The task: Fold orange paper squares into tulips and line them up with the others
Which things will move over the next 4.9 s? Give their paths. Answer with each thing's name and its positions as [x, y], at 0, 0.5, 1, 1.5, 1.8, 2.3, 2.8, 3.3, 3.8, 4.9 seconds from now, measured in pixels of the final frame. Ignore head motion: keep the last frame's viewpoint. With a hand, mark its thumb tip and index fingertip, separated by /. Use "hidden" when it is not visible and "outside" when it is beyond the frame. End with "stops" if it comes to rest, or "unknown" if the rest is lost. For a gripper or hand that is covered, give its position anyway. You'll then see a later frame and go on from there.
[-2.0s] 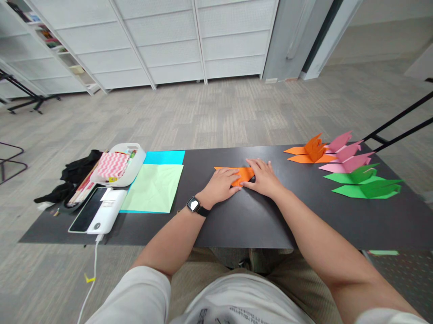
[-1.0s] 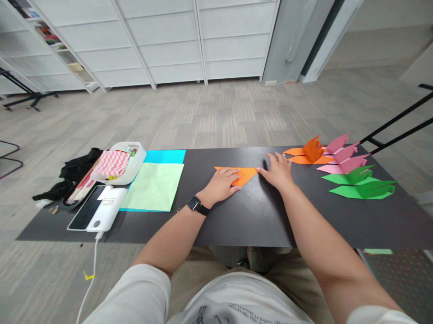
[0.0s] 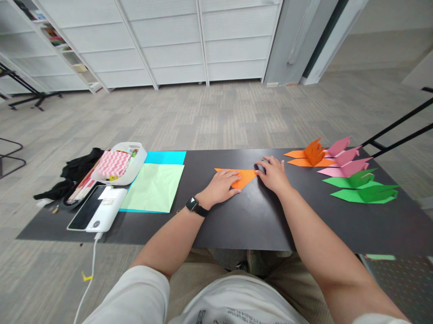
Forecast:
orange origami paper: [241, 177] [238, 178] [239, 173] [241, 173] [242, 163] [243, 166] [243, 170] stops
left hand: [240, 191]/[243, 180] [238, 190]/[242, 176] [235, 184]/[233, 175] [235, 183]/[236, 174] [235, 178]/[232, 165] [230, 172]/[230, 171] [226, 171]/[229, 172] [228, 168]/[230, 167] [231, 166]/[230, 165] [231, 168]/[231, 165]
right hand: [257, 170]/[255, 164] [249, 179]/[244, 176] [248, 177]/[246, 171] [250, 173]/[249, 171] [253, 168]/[254, 168] [253, 172]/[253, 172] [251, 172]/[247, 173] [246, 179]/[243, 170] [247, 179]/[243, 175] [253, 173]/[244, 169]

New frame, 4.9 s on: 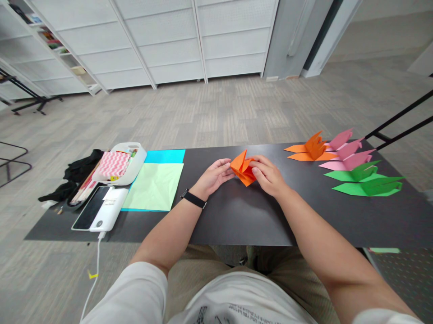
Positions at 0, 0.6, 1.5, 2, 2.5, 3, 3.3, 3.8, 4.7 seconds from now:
orange origami paper: [243, 169] [243, 167] [241, 164] [242, 177] [244, 181] [243, 186] stops
left hand: [230, 165]/[230, 162] [231, 166]/[232, 163] [225, 161]/[222, 157] [234, 172]/[235, 166] [235, 172]/[233, 163] [234, 176]/[238, 168] [236, 178]/[244, 167] [234, 180]/[244, 174] [229, 175]/[234, 170]
right hand: [252, 170]/[242, 166] [247, 175]/[244, 170] [263, 160]/[262, 151] [247, 174]/[244, 171] [250, 166]/[248, 159] [244, 176]/[241, 171] stops

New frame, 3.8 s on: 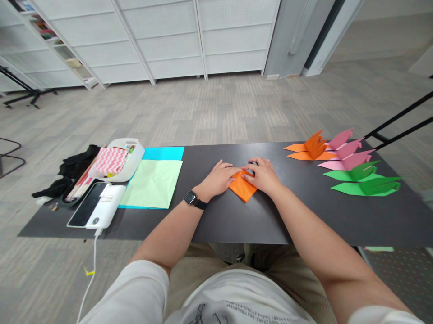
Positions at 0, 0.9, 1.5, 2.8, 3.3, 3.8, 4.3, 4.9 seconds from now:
orange origami paper: [243, 185] [241, 184] [240, 186] [240, 180] stops
left hand: [233, 178]/[244, 172] [229, 173]/[234, 168] [237, 180]/[242, 165] [238, 184]/[238, 169] [239, 187]/[240, 167] [234, 179]/[239, 173] [232, 180]/[241, 177] [238, 189]/[242, 182]
right hand: [243, 175]/[242, 170] [242, 176]/[241, 170] [240, 175]/[239, 171] [265, 171]/[255, 171] [249, 178]/[243, 173] [257, 173]/[245, 168] [251, 172]/[243, 170] [250, 171]/[246, 172]

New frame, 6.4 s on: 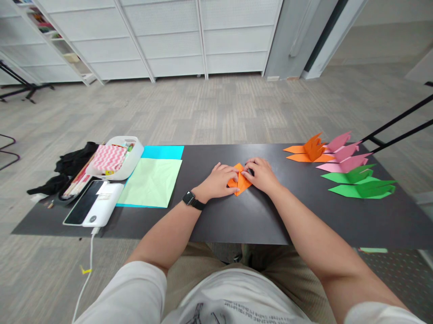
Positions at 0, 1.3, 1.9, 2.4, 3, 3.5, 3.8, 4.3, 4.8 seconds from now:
orange origami paper: [240, 180] [240, 178] [242, 176] [239, 175] [239, 175] [239, 175] [239, 175] [242, 170] [242, 172]
left hand: [238, 189]/[237, 185] [241, 190]/[242, 181] [241, 188]/[242, 180] [236, 179]/[241, 178] [234, 180]/[240, 177] [234, 181]/[241, 175] [235, 181]/[240, 171] [226, 172]/[233, 169] [228, 172]/[235, 172]
right hand: [243, 172]/[244, 173] [243, 170]/[243, 170] [251, 166]/[250, 165] [245, 170]/[245, 169] [240, 185]/[244, 170] [244, 174]/[245, 165] [241, 178]/[239, 172] [252, 172]/[245, 167] [252, 173]/[244, 168]

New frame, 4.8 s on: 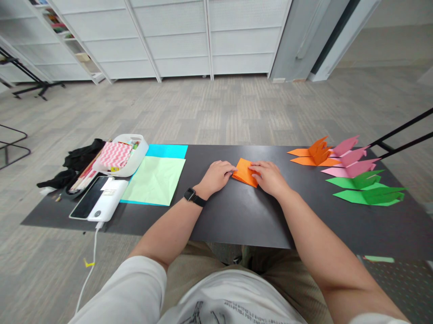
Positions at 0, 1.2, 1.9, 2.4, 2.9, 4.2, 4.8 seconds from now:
orange origami paper: [245, 173] [238, 181] [239, 179] stops
left hand: [231, 173]/[238, 173] [233, 174]/[231, 173] [233, 174]/[232, 171] [237, 179]/[235, 172] [239, 187]/[237, 171] stops
right hand: [255, 174]/[247, 169] [245, 183]/[240, 182] [242, 179]/[238, 177] [244, 175]/[240, 174] [243, 178]/[240, 174] stops

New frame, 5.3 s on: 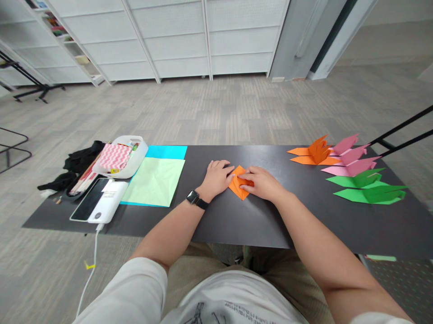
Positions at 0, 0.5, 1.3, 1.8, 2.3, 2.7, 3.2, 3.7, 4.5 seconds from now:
left hand: [233, 175]/[236, 169] [233, 175]/[238, 171] [233, 173]/[236, 175] [236, 177]/[235, 178] [238, 179]/[238, 179] [238, 179]/[238, 178] [236, 181]/[237, 179] [235, 179]/[237, 177] [235, 180]/[234, 179]
right hand: [242, 186]/[237, 179] [247, 176]/[245, 171] [249, 175]/[245, 175] [248, 177]/[245, 178] [245, 178]/[241, 177] [244, 178]/[241, 178] [249, 177]/[247, 177] stops

